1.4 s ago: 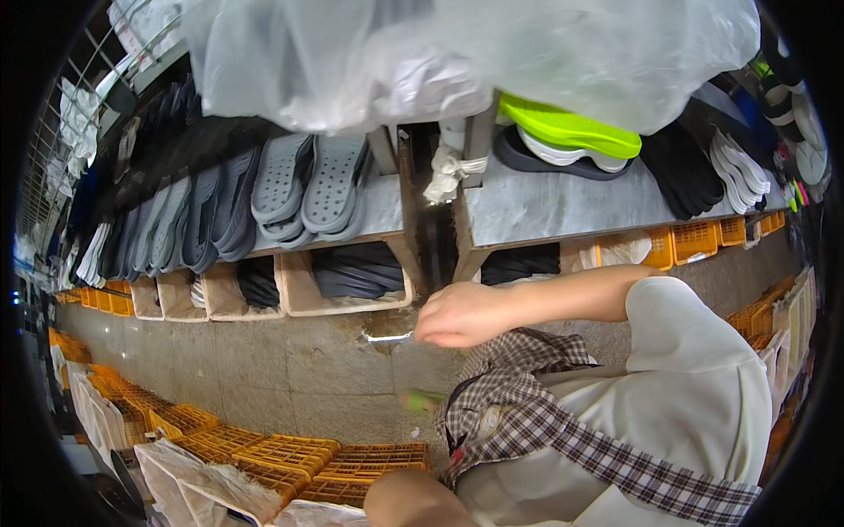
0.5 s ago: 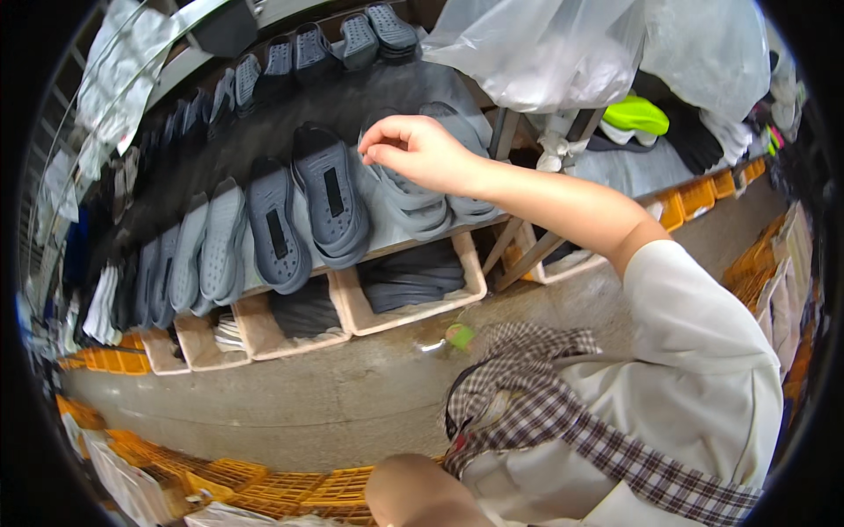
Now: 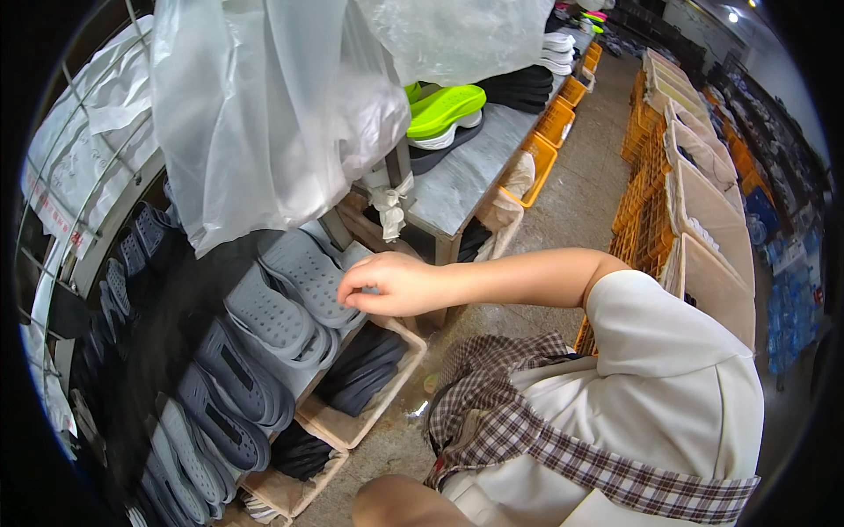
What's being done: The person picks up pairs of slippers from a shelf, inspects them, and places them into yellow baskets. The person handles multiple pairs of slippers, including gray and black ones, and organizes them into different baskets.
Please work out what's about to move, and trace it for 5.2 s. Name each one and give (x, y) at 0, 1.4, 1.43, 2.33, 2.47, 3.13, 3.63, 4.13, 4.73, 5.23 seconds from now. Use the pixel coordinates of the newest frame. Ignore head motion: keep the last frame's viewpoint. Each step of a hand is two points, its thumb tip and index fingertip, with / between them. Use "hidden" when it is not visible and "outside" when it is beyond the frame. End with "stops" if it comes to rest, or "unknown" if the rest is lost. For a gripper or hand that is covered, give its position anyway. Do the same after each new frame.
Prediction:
light gray slipper sole stack: hidden hidden hidden (185, 177) (196, 291) outside outside outside outside outside
right hand: (355, 303)/(346, 300) (234, 169)/(243, 163) (234, 168)/(242, 164) (232, 193)/(229, 195) (246, 286)/(237, 295) outside outside outside outside outside

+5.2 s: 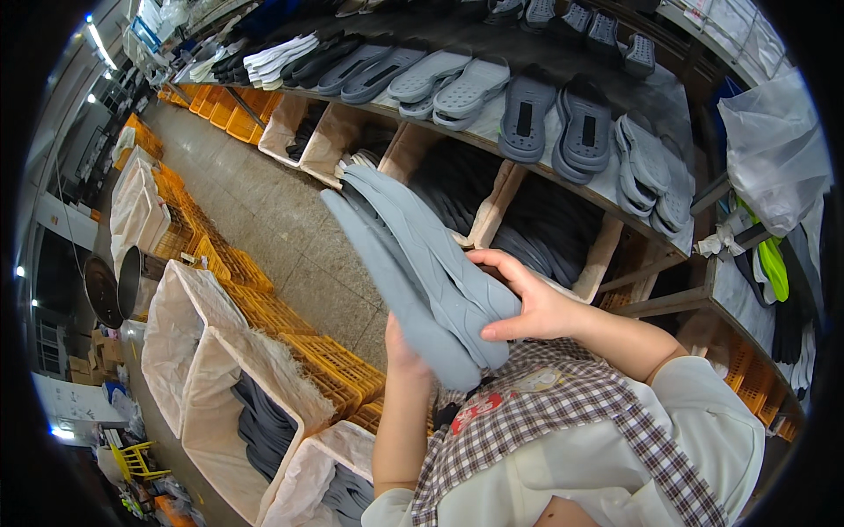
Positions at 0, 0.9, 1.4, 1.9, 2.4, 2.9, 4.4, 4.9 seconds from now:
light gray slipper sole stack: (422, 274) (463, 272) (455, 263) (405, 311) (360, 365) (441, 401) (351, 500) (351, 500)
light gray slipper sole stack: (674, 188) (674, 188) (673, 198) (677, 225) (410, 346) (463, 411) (346, 496) (346, 496)
left hand: (409, 291)/(440, 270) (444, 278)/(473, 257) (437, 274)/(474, 247) (409, 306)/(406, 267) (393, 369)/(364, 355) (425, 450)/(406, 410) (378, 495)/(353, 505) (286, 390)/(258, 397)
right hand: (483, 337)/(467, 256) (563, 278)/(554, 245) (677, 207)/(674, 208) (714, 260)/(699, 245) (441, 349)/(421, 321) (454, 377)/(437, 386) (421, 389)/(419, 382) (601, 76)/(604, 67)

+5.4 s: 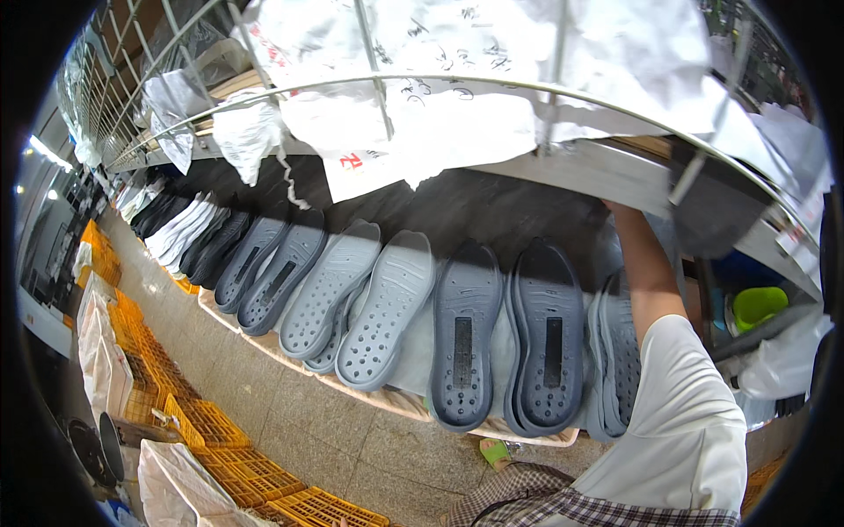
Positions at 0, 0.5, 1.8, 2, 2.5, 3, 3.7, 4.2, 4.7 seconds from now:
light gray slipper sole stack: (617, 356) (617, 356) (617, 356) (617, 356) (617, 356) (617, 356) (617, 356) (620, 334) (619, 334)
left hand: outside/(339, 520) (383, 516)/(348, 496) outside outside outside outside outside outside outside
right hand: (610, 168)/(607, 174) (649, 166)/(639, 166) outside outside outside outside (636, 352)/(655, 326) (625, 339)/(621, 337) (631, 329)/(623, 333)

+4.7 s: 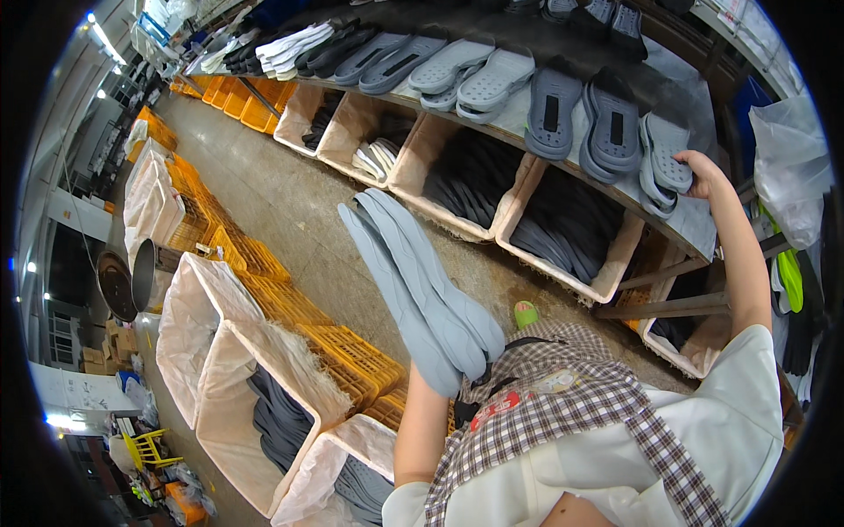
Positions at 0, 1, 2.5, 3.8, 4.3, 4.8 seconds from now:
light gray slipper sole stack: (422, 290) (442, 285) outside (373, 521) (403, 498) (404, 494)
light gray slipper sole stack: (665, 158) (660, 166) (359, 509) (342, 510) (353, 501) (353, 501)
left hand: (422, 305)/(436, 290) (421, 287)/(445, 269) outside/(386, 523) (395, 516)/(377, 524) (411, 485)/(401, 500) (406, 486)/(398, 501)
right hand: (674, 156)/(668, 161) (683, 214)/(665, 173) (377, 494)/(359, 506) (343, 504)/(322, 508) (380, 482)/(370, 495) (384, 498)/(365, 491)

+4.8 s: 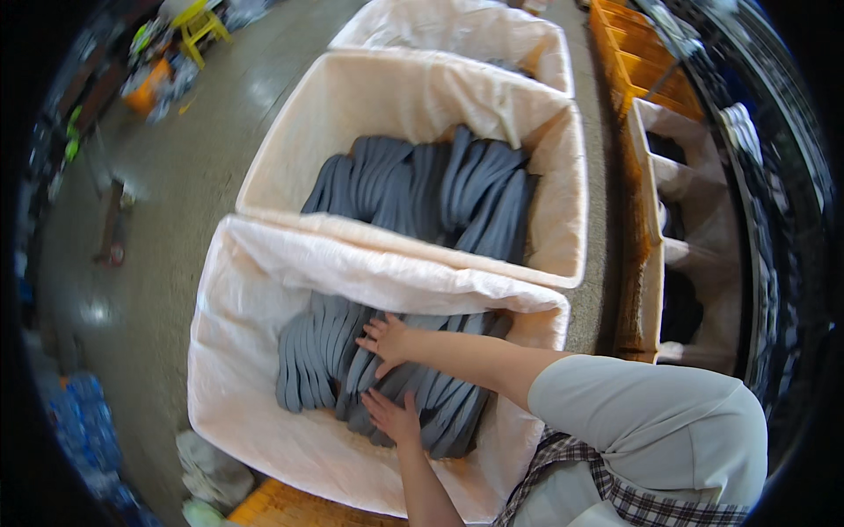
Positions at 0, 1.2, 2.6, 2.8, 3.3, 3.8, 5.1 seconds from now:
dark gray slipper sole stack: hidden (781, 386) (776, 236) (769, 220) (767, 219) (766, 222) (786, 260)
left hand: (405, 393)/(368, 390) (716, 282)/(721, 251) (763, 220)/(755, 216) (750, 207)/(746, 213) (749, 207)/(747, 222) (750, 218)/(743, 211) (775, 259)/(771, 278)
right hand: (380, 378)/(360, 342) (780, 375)/(776, 377) (758, 287)/(771, 288) (768, 264)/(769, 261) (773, 254)/(771, 244) (764, 257)/(764, 244) (774, 293)/(773, 285)

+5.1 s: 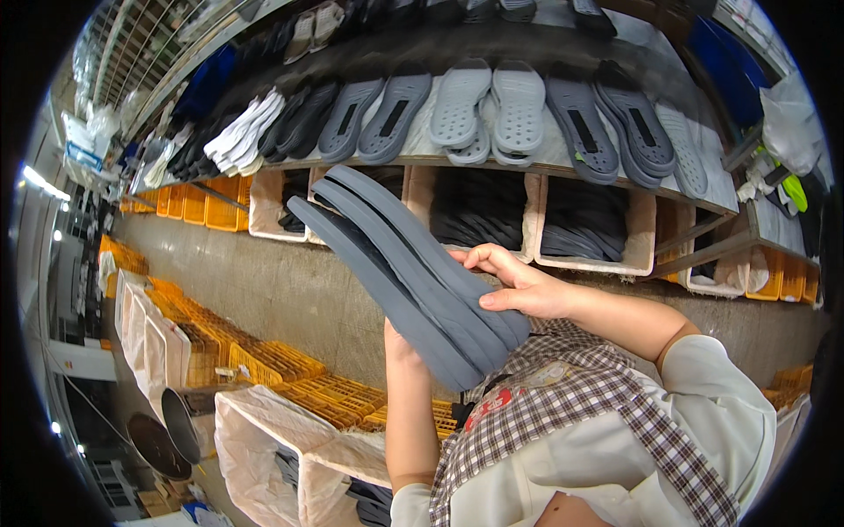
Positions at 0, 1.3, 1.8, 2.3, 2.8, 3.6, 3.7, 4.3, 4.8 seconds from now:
dark gray slipper sole stack: (411, 277) (579, 110) (587, 103) stops
dark gray slipper sole stack: (592, 16) (592, 16) (580, 21) (563, 30) (539, 43) (375, 297) (377, 304) (363, 303) (389, 324)
left hand: (413, 274)/(449, 259) (558, 106)/(541, 94) (573, 102)/(536, 91) (528, 146)/(501, 128) (498, 134)/(451, 108) (344, 316)/(361, 276) (345, 322)/(366, 281) (349, 330)/(348, 300) (361, 332)/(365, 298)
right hand: (481, 302)/(462, 267) (678, 135)/(679, 124) (630, 55)/(632, 52) (619, 21)/(616, 23) (617, 51)/(589, 38) (406, 342)/(385, 270) (396, 344)/(380, 276) (409, 352)/(381, 287) (421, 296)/(379, 284)

